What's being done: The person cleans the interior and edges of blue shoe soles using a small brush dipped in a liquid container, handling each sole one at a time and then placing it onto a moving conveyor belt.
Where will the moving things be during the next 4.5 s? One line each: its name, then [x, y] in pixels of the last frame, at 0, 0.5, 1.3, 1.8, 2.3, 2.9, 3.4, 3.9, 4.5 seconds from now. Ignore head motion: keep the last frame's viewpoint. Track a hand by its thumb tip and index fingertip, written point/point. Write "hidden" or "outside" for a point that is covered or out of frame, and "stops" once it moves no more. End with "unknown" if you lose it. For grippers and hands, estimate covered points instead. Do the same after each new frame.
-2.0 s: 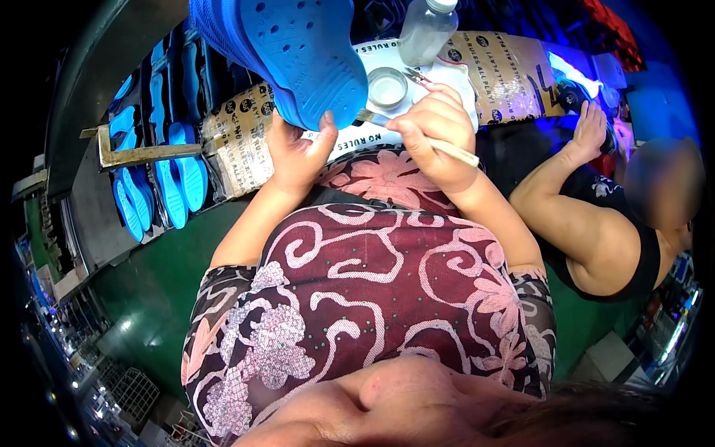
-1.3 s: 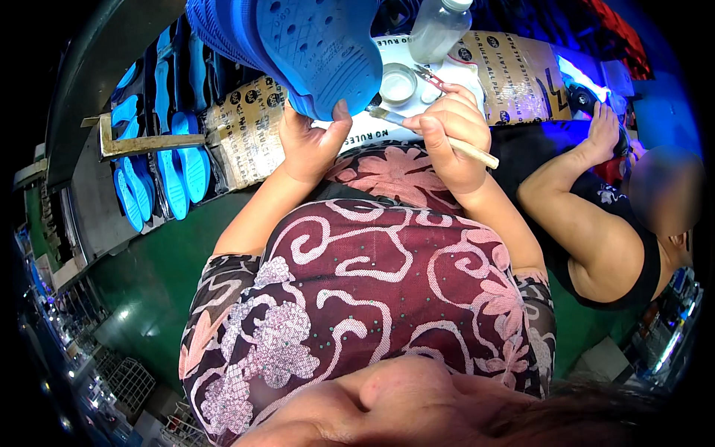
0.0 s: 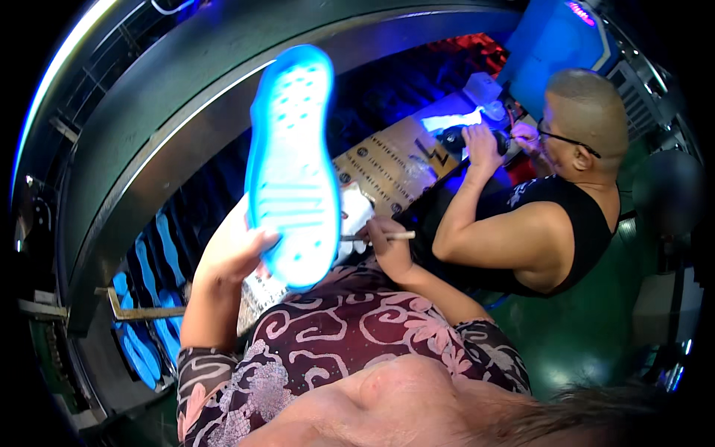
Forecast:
small wooden-handled brush: [375, 237] [380, 232] [365, 229] [362, 230] [360, 231] [344, 212] [332, 219] [350, 213] [325, 253]
stack of blue shoe soles: [293, 168] outside hidden hidden hidden hidden hidden hidden hidden
stack of blue shoe soles: hidden hidden [189, 315] [176, 343] [208, 368] [222, 295] [231, 295] [212, 247] [228, 220]
stack of blue shoe soles: [172, 342] [172, 342] [172, 342] [184, 352] [210, 364] [235, 299] [231, 296] [224, 292] [224, 292]
left hand: [281, 220]/[287, 174] [296, 71]/[309, 62] [193, 342]/[198, 341] [189, 379]/[188, 382] [217, 404]/[213, 401] [233, 328]/[227, 328] [231, 322]/[235, 320] [256, 278]/[239, 266] [272, 258]/[253, 245]

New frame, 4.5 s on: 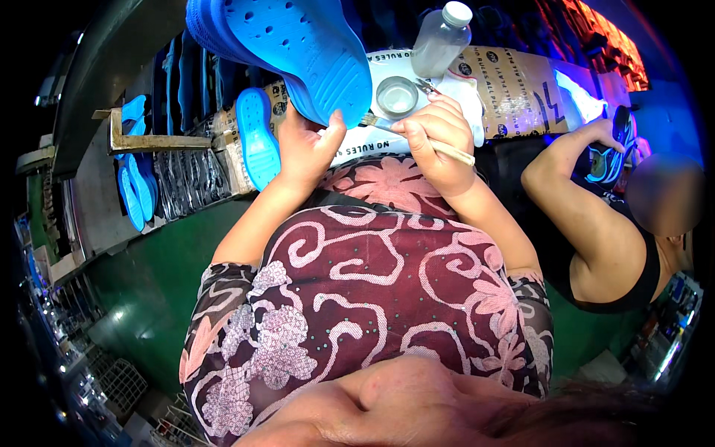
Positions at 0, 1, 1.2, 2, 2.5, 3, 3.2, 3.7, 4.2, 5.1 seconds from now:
small wooden-handled brush: [419, 139] [422, 144] [419, 141] [444, 141] [488, 152] [473, 143] [463, 137] [443, 132] [450, 135] [447, 124]
stack of blue shoe soles: [299, 47] [318, 62] [308, 59] [291, 64] [521, 33] hidden hidden hidden hidden hidden
stack of blue shoe soles: [258, 139] [258, 139] [258, 139] [258, 139] [258, 139] [258, 139] [258, 139] [258, 139] [258, 139] [254, 82]
left hand: [340, 113]/[322, 87] [344, 123]/[326, 94] [344, 120]/[327, 96] [340, 111]/[332, 92] [464, 76]/[479, 49] outside [264, 89]/[258, 71] [241, 171]/[238, 163] [264, 168]/[246, 161] [308, 135]/[297, 118]
right hand: [408, 123]/[408, 132] [404, 131]/[410, 135] [404, 128]/[408, 134] [442, 120]/[431, 133] [475, 126]/[455, 136] [479, 125]/[459, 133] [468, 119]/[448, 127] [445, 118]/[429, 127] [459, 115]/[440, 128] [454, 103]/[434, 116]

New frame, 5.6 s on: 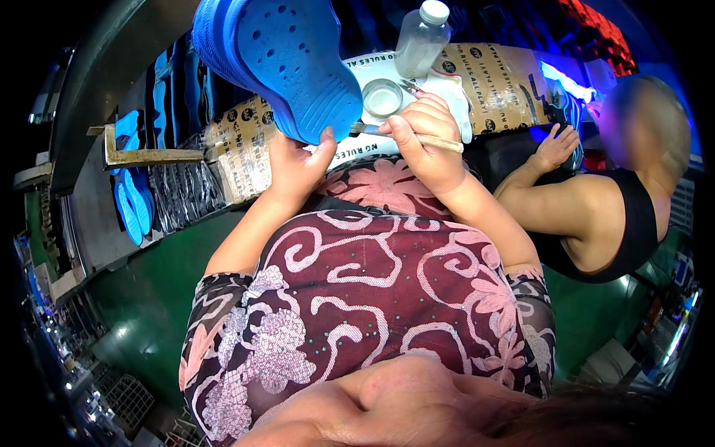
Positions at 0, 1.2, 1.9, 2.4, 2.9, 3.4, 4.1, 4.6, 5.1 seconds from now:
small wooden-handled brush: [407, 136] [408, 141] [413, 143] [423, 136] [416, 138] [449, 127] [455, 144] [449, 143] [444, 139]
stack of blue shoe soles: [288, 65] [308, 73] [289, 78] [297, 80] [302, 77] [291, 60] hidden hidden hidden
right hand: [393, 121]/[395, 133] [391, 128]/[398, 135] [398, 128]/[395, 138] [414, 113]/[407, 126] [404, 116]/[400, 128] [443, 104]/[429, 116] [458, 128]/[443, 137] [453, 127]/[438, 134] [449, 121]/[431, 130]

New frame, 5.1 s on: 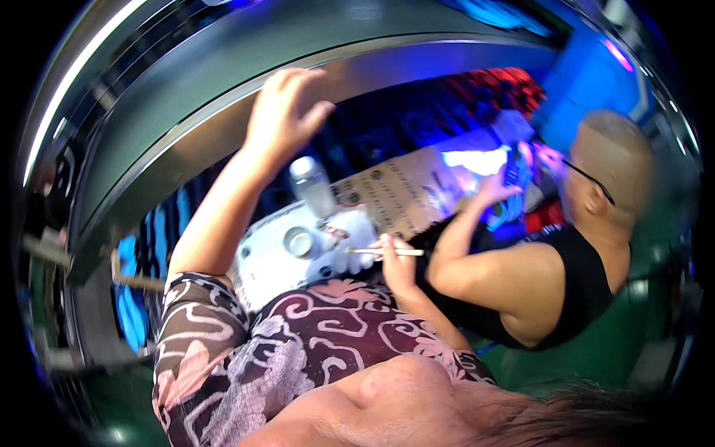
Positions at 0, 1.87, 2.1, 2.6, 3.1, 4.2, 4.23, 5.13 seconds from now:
small wooden-handled brush: [384, 251] [377, 239] [374, 236] [374, 236] [382, 238] [360, 226] [360, 225] [378, 225]
stack of blue shoe soles: hidden [171, 297] [188, 321] [226, 292] [251, 270] [245, 277] [241, 275] [253, 209]
stack of blue shoe soles: hidden hidden hidden hidden [242, 263] [258, 270] stops
left hand: [322, 109]/[318, 81] [179, 316]/[181, 314] [200, 348]/[203, 345] [229, 322]/[233, 320] [249, 298]/[255, 295] [260, 316]/[257, 304] [261, 316]/[256, 303] [290, 246]/[276, 232]
right hand: [384, 236]/[373, 247] [377, 223]/[371, 235] [373, 220]/[368, 232] [373, 219]/[368, 232] [382, 221]/[375, 234] [349, 223]/[355, 225] [350, 222]/[355, 224] [376, 210]/[364, 222]

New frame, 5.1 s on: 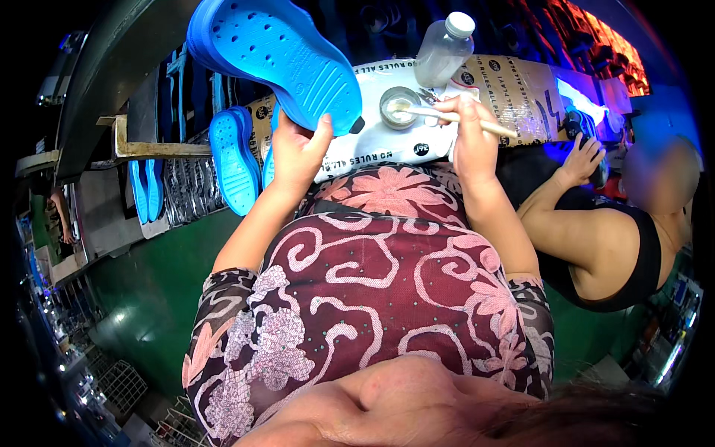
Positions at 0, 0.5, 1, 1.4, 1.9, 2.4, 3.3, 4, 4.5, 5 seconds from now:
small wooden-handled brush: [456, 118] [420, 143] [429, 139] [416, 146] [418, 142] [436, 146] [470, 147] [446, 132] [433, 138] [441, 135]
stack of blue shoe soles: [281, 61] [288, 60] [291, 63] [290, 64] [289, 65] [294, 72] hidden hidden hidden hidden
stack of blue shoe soles: [235, 160] [235, 160] [235, 160] [235, 160] [235, 160] [235, 160] hidden [225, 158] [225, 156] [278, 83]
left hand: [329, 116]/[311, 95] [339, 114]/[318, 90] [338, 121]/[321, 96] stops
right hand: [460, 99]/[437, 109] [407, 125]/[408, 138] [413, 122]/[413, 132] [397, 134]/[403, 139] [398, 130]/[402, 135] [417, 127]/[421, 135] [473, 130]/[459, 138] [445, 116]/[430, 125] [430, 121]/[416, 132] [440, 115]/[425, 128]

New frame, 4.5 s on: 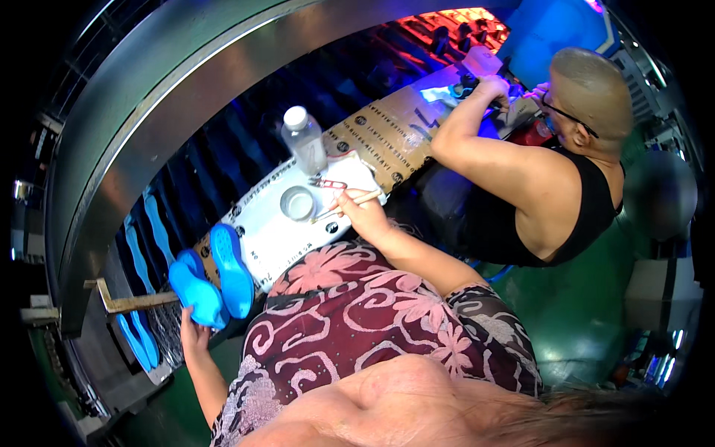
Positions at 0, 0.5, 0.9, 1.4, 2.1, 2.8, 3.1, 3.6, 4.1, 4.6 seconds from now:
small wooden-handled brush: [346, 206] [344, 203] [334, 225] [334, 224] [336, 225] [349, 215] [364, 207] [381, 212] [379, 208] [364, 206]
stack of blue shoe soles: [198, 291] [216, 216] [234, 201] [241, 200] [237, 200] [224, 203] [204, 197] [385, 40] hidden hidden
left hand: [189, 305]/[194, 298] [256, 246]/[237, 233] [265, 235]/[248, 218] [268, 236]/[251, 217] [269, 233]/[249, 215] [268, 233]/[252, 220] [253, 230]/[228, 215] [344, 42]/[352, 47] [251, 98]/[256, 85] [231, 293]/[223, 286]
right hand: [337, 195]/[332, 208] [335, 189]/[332, 204] [319, 220]/[325, 225] [320, 217]/[325, 223] [320, 221]/[323, 222] [338, 203]/[337, 214] [362, 191]/[353, 204] [382, 194]/[372, 210] [382, 190]/[370, 206] [364, 188]/[355, 204]

